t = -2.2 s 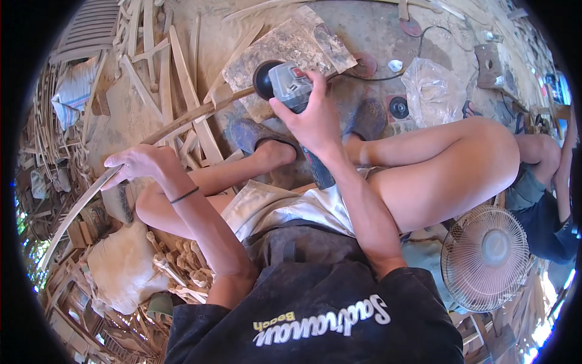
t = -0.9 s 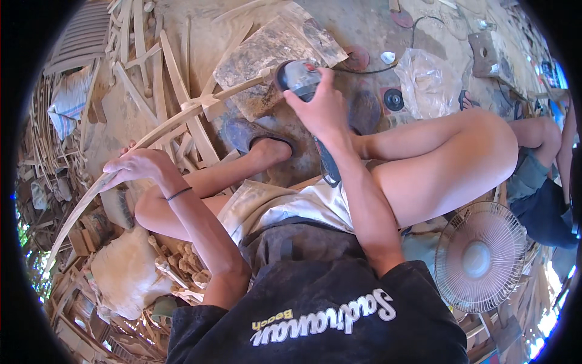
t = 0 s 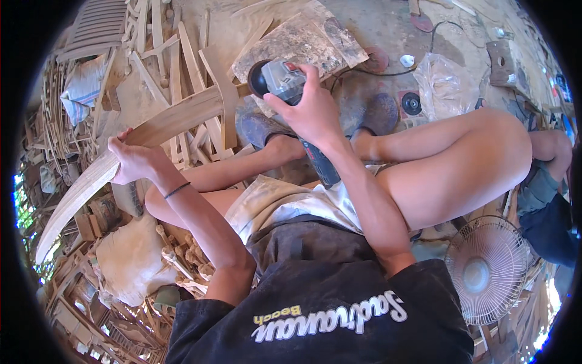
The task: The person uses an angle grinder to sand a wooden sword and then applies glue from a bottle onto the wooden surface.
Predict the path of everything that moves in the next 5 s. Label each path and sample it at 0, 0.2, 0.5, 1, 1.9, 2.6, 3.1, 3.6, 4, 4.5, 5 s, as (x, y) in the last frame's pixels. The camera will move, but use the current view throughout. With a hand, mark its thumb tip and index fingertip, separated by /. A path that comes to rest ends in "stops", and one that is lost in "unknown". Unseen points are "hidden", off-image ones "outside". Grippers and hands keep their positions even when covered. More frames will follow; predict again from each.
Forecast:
wooden sword: (153, 130) (157, 127) (160, 124) (157, 125) (160, 121) (154, 125) (154, 116) (153, 115) (154, 110) (156, 102) (112, 118)
angle grinder: (298, 111) (292, 112) (320, 109) (296, 112) (296, 113) (315, 108) (289, 111) (289, 109) (298, 104) (313, 100) (325, 103)
left hand: (116, 138)/(102, 155) (116, 134)/(101, 150) (118, 132)/(99, 157) (115, 133)/(97, 162) (115, 127)/(95, 162) (98, 177)/(95, 160) (89, 182)/(103, 170) (89, 178)/(98, 162) (116, 129)/(88, 175) (119, 113)/(86, 168) (107, 102)/(68, 157)
right hand: (269, 99)/(299, 70) (262, 102)/(293, 72) (295, 91)/(327, 69) (271, 99)/(302, 72) (272, 99)/(304, 75) (290, 89)/(326, 69) (262, 94)/(297, 70) (261, 94)/(298, 69) (267, 89)/(306, 66) (285, 80)/(321, 65) (298, 84)/(334, 67)

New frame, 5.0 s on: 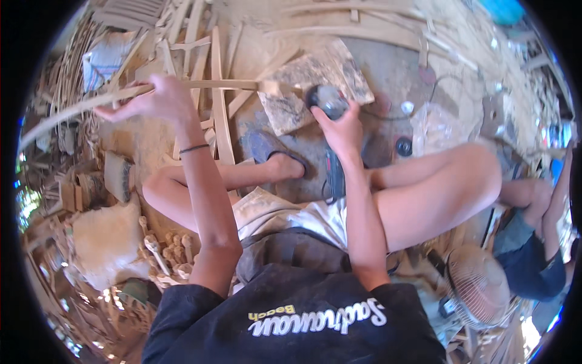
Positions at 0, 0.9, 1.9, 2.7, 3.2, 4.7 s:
wooden sword: (150, 88) (198, 45) outside outside outside (181, 23)
angle grinder: (333, 132) (436, 122) (374, 115) (375, 113) (387, 113) (425, 117)
right hand: (315, 111)/(346, 103) (402, 125)/(435, 72) (337, 125)/(358, 78) (343, 120)/(358, 92) (367, 128)/(386, 73) (396, 125)/(419, 77)

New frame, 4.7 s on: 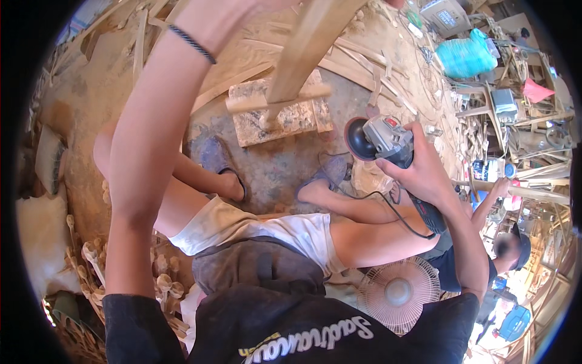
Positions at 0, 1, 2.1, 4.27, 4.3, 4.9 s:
wooden sword: (318, 27) (366, 60) (373, 52) (448, 47) (448, 46) (445, 33)
angle grinder: (402, 159) (356, 147) (357, 147) (353, 150) (354, 149) (349, 135)
right hand: (383, 162)/(402, 132) (336, 154)/(358, 119) (336, 156)/(357, 119) (330, 162)/(351, 124) (330, 160)/(351, 122) (329, 145)/(348, 106)

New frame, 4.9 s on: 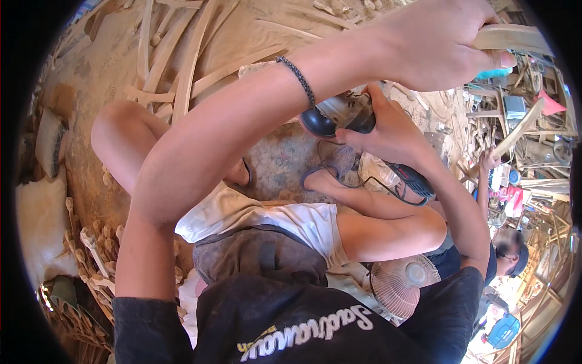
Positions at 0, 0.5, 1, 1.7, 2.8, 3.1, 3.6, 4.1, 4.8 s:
wooden sword: (486, 37) (487, 38) (484, 29) (326, 76) (466, 11) (460, 4) (299, 85) (304, 85) (325, 59)
angle grinder: (366, 126) (373, 125) (368, 117) (378, 109) (363, 126) (364, 116) (365, 113) (365, 112) (361, 116)
left hand: (518, 64)/(494, 55) (517, 65)/(488, 52) (518, 56)/(497, 47) (504, 28)/(486, 29) (497, 35)/(473, 21) (486, 19)/(463, 17) (489, 14)/(467, 11) (486, 16)/(462, 7) outside
right hand: (344, 135)/(366, 95) (352, 131)/(378, 98) (352, 124)/(380, 88) (361, 114)/(392, 86) (341, 138)/(365, 101) (345, 124)/(374, 89) (345, 120)/(372, 90) (349, 117)/(373, 83) (341, 123)/(368, 93)

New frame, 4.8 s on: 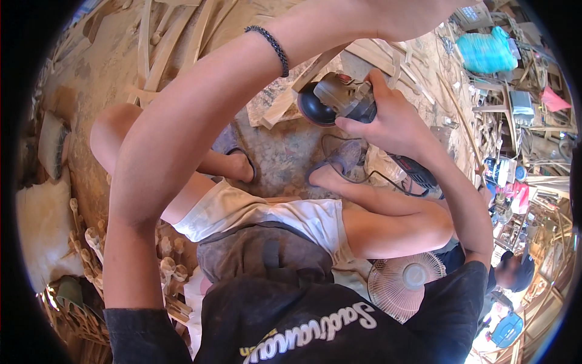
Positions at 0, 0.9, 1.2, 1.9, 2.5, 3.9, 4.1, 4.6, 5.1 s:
wooden sword: (326, 57) (339, 46) (337, 45) (351, 46) outside (151, 54) (148, 66) (145, 87) (124, 92)
angle grinder: (366, 114) (370, 103) (371, 98) (375, 94) (422, 139) (346, 156) (347, 156) (356, 161) (353, 157)
left hand: outside outside outside outside outside (171, 46)/(165, 53) (170, 55)/(161, 68) (129, 73)/(130, 81) (107, 77)/(120, 80)
right hand: (344, 122)/(372, 89) (352, 111)/(380, 79) (357, 102)/(385, 73) (355, 98)/(390, 61) (411, 119)/(442, 113) (342, 136)/(364, 134) (343, 137)/(362, 136) (355, 141)/(373, 140) (352, 139)/(369, 135)

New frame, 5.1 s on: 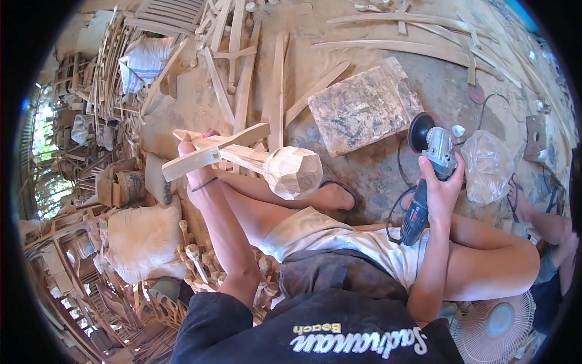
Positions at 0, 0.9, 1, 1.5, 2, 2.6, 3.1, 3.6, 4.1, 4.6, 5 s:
wooden sword: (207, 143) (195, 136) (201, 135) (206, 100) (202, 119) (123, 124) (153, 103) (159, 109) (152, 94) (302, 42) (381, 35)
angle grinder: (431, 177) (431, 176) (431, 174) (430, 182) (437, 178) (452, 103) (439, 105) (429, 122) stops
left hand: (188, 134)/(201, 134) (165, 129)/(174, 126) (171, 122)/(180, 125) (232, 82)/(233, 91) (217, 122)/(213, 100) (104, 141)/(119, 87) (114, 107)/(132, 70) (122, 106)/(140, 68) (132, 106)/(153, 55) (261, 59)/(288, 53) (408, 200)/(408, 169)
right hand: (425, 158)/(447, 147) (428, 156)/(449, 149) (428, 157)/(450, 147) (431, 156)/(452, 147) (454, 157)/(449, 152) (470, 93)/(439, 88) (455, 100)/(438, 97) (432, 127)/(423, 140) (394, 144)/(395, 149) (319, 223)/(324, 213) (370, 212)/(378, 210)

